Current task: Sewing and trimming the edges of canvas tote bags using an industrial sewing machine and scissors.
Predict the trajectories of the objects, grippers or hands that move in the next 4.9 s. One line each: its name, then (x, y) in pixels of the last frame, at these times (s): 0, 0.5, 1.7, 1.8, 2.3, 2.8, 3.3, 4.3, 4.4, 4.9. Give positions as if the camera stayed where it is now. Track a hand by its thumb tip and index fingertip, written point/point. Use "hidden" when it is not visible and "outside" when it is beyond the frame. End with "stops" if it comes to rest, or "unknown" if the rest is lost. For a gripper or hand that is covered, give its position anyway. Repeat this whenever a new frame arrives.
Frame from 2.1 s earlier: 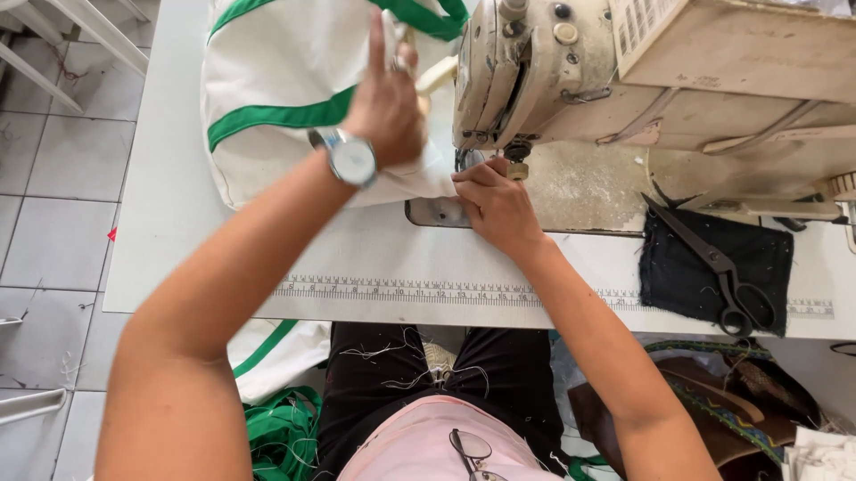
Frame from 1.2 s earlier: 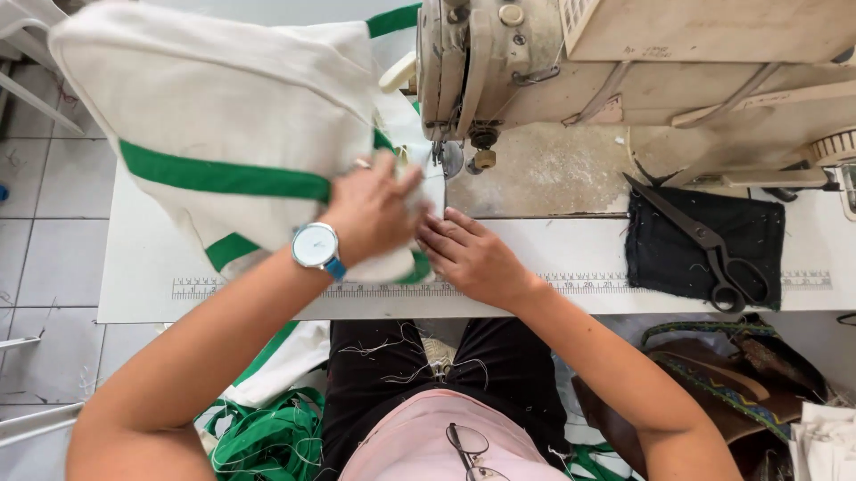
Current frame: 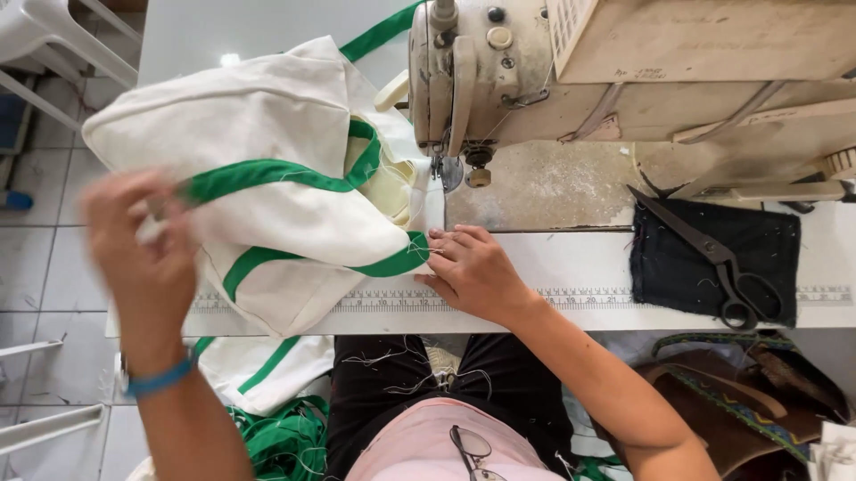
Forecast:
white canvas tote bag with green straps: (267, 174) (256, 143) (212, 165) (225, 157) (229, 155) (224, 168) (225, 170) (233, 134) (230, 123) (208, 145)
left hand: (202, 215)/(201, 200) (180, 205)/(173, 196) (373, 259)/(374, 254) (387, 218)/(381, 205) (370, 201)/(367, 204) (421, 237)/(445, 213) (413, 227)/(407, 196) (410, 190)/(414, 150) (408, 180)/(412, 143) (361, 182)/(342, 160)
right hand: (417, 273)/(427, 259) (428, 267)/(432, 268) (411, 274)/(403, 267) (408, 274)/(403, 267) (417, 276)/(411, 268) (413, 269)/(412, 270) (411, 268)/(407, 268) (419, 228)/(412, 220) (419, 222)/(412, 214) (428, 217)/(416, 207)

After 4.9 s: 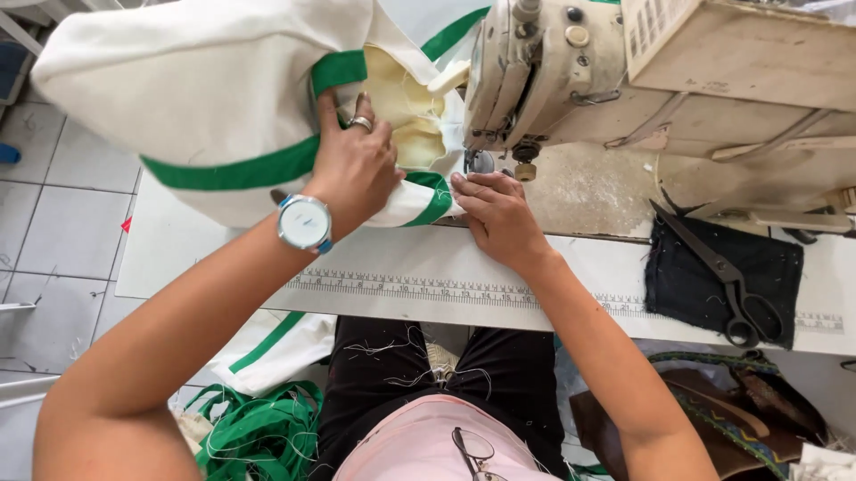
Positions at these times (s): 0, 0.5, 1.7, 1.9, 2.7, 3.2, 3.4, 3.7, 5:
white canvas tote bag with green straps: (254, 114) (260, 121) (268, 139) (267, 137) (253, 140) (256, 127) (298, 196) (314, 252) (320, 238)
large black scissors: (724, 270) (724, 270) (725, 261) (607, 259) (609, 286) (598, 298) (606, 292) (585, 277) (564, 232)
left hand: (403, 167)/(385, 144) (432, 196)/(430, 176) (435, 205)/(435, 208) (436, 218)/(435, 219) (505, 363)/(494, 335) (384, 149)/(321, 148) (367, 152)/(300, 158) (400, 392)/(409, 382) (451, 224)/(449, 224)
right hand: (461, 209)/(451, 198) (458, 219)/(458, 199) (674, 242)/(674, 226) (551, 251)/(567, 242) (549, 272)/(554, 282) (540, 288)/(555, 302) (547, 278)/(560, 286) (533, 268)/(525, 244) (504, 230)/(528, 236)

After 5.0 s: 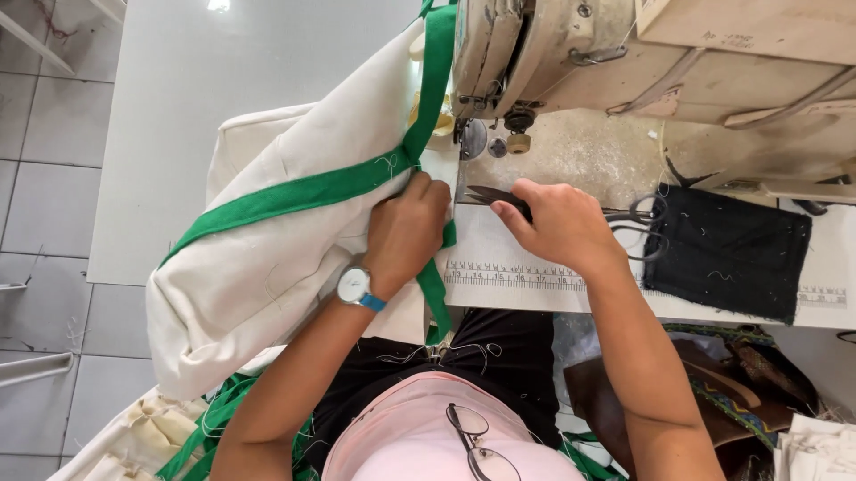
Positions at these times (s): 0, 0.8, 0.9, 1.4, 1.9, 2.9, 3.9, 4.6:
left hand: (441, 203)/(440, 203) (482, 416)/(496, 413) (503, 377)/(508, 364) (451, 192)/(443, 191) (437, 180)/(437, 186) (440, 241)/(424, 245) (450, 290)/(452, 249) (441, 289)/(451, 248)
right hand: (498, 208)/(524, 215) (495, 194)/(510, 205) (496, 192)/(509, 205) (500, 190)/(514, 201) (498, 196)/(517, 199) (488, 208)/(506, 209) (480, 228)/(499, 222) (482, 223)/(501, 217)

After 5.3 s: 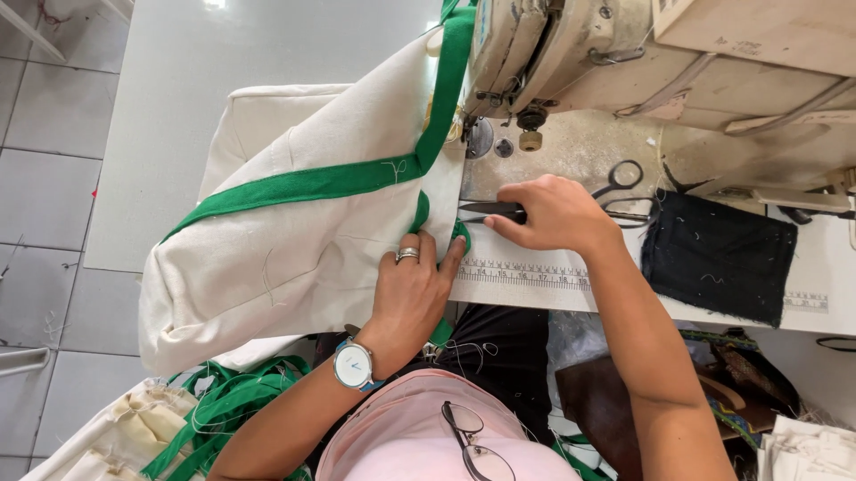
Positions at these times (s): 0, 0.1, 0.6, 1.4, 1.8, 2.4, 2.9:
white canvas tote bag with green straps: (310, 214) (310, 216) (310, 210) (298, 193) (310, 195) (323, 158) (318, 122)
large black scissors: (555, 207) (555, 204) (696, 214) (715, 235) stops
left hand: (440, 271)/(461, 239) (438, 270)/(461, 238) (434, 264)/(438, 271) (448, 220)/(460, 198) (453, 220)/(463, 196) (444, 175)/(452, 153) (438, 143)/(450, 126)
right hand: (493, 220)/(507, 216) (489, 218)/(501, 216) (620, 194)/(617, 185) (471, 254)/(465, 251) (486, 244)/(477, 241) (494, 204)/(484, 198) (540, 201)/(530, 179)

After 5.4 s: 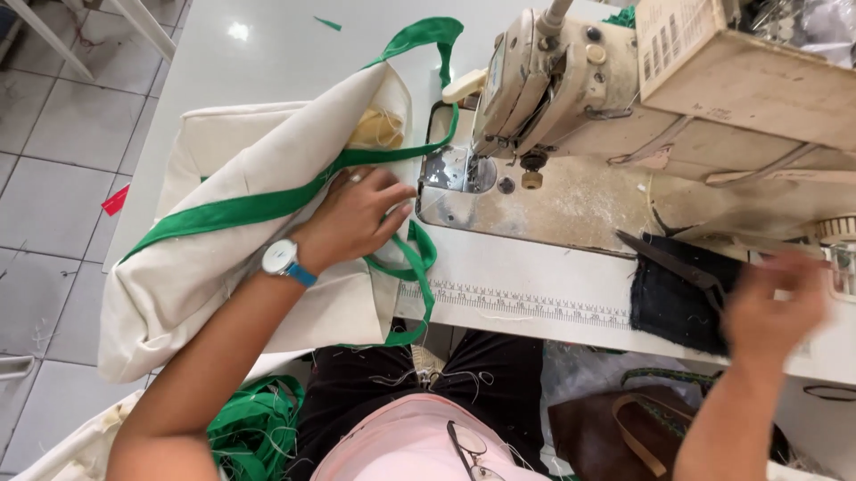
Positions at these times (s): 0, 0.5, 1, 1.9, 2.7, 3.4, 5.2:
white canvas tote bag with green straps: (261, 220) (256, 222) (268, 221) (270, 220) (262, 224) (263, 228) (219, 398)
large black scissors: (701, 279) (689, 281) (517, 251) (518, 259) (697, 306) stops
left hand: (405, 212)/(408, 200) (427, 224)/(412, 215) (441, 207)/(435, 208) (444, 192)/(437, 196) (368, 317)/(394, 303) outside/(244, 480) outside
right hand: (706, 262)/(707, 253) (630, 253)/(628, 251) (455, 237)/(473, 236) (461, 237)/(476, 241) (590, 277)/(589, 263) (390, 304)/(399, 256) (104, 176)/(131, 164)

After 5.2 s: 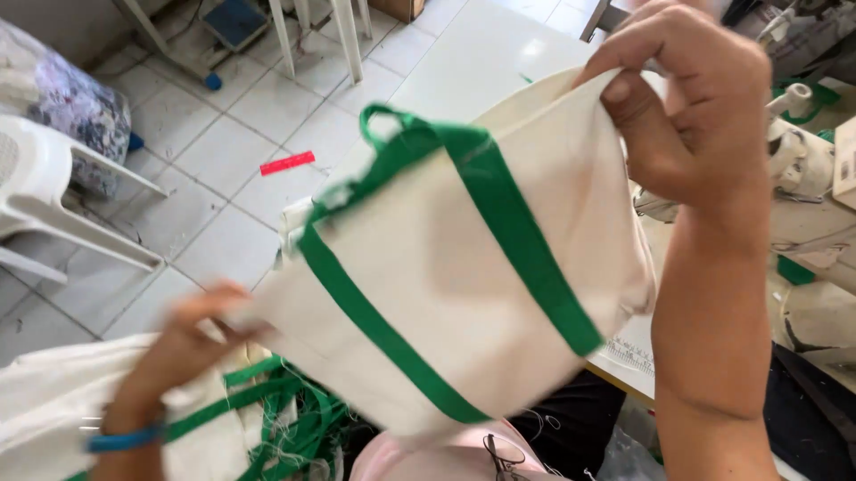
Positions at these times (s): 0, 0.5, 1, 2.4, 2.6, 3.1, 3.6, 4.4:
white canvas tote bag with green straps: (468, 267) (209, 218) hidden hidden hidden hidden hidden hidden
white canvas tote bag with green straps and raw top edge: (94, 421) (94, 421) (94, 421) (94, 421) (94, 421) outside outside (441, 211)
right hand: (605, 78)/(580, 84) (400, 166)/(428, 169) (309, 122)/(320, 99) (575, 346)/(565, 336) (583, 340)/(575, 334) (580, 375)/(570, 361) (634, 381)/(622, 368) (679, 384)/(669, 370)

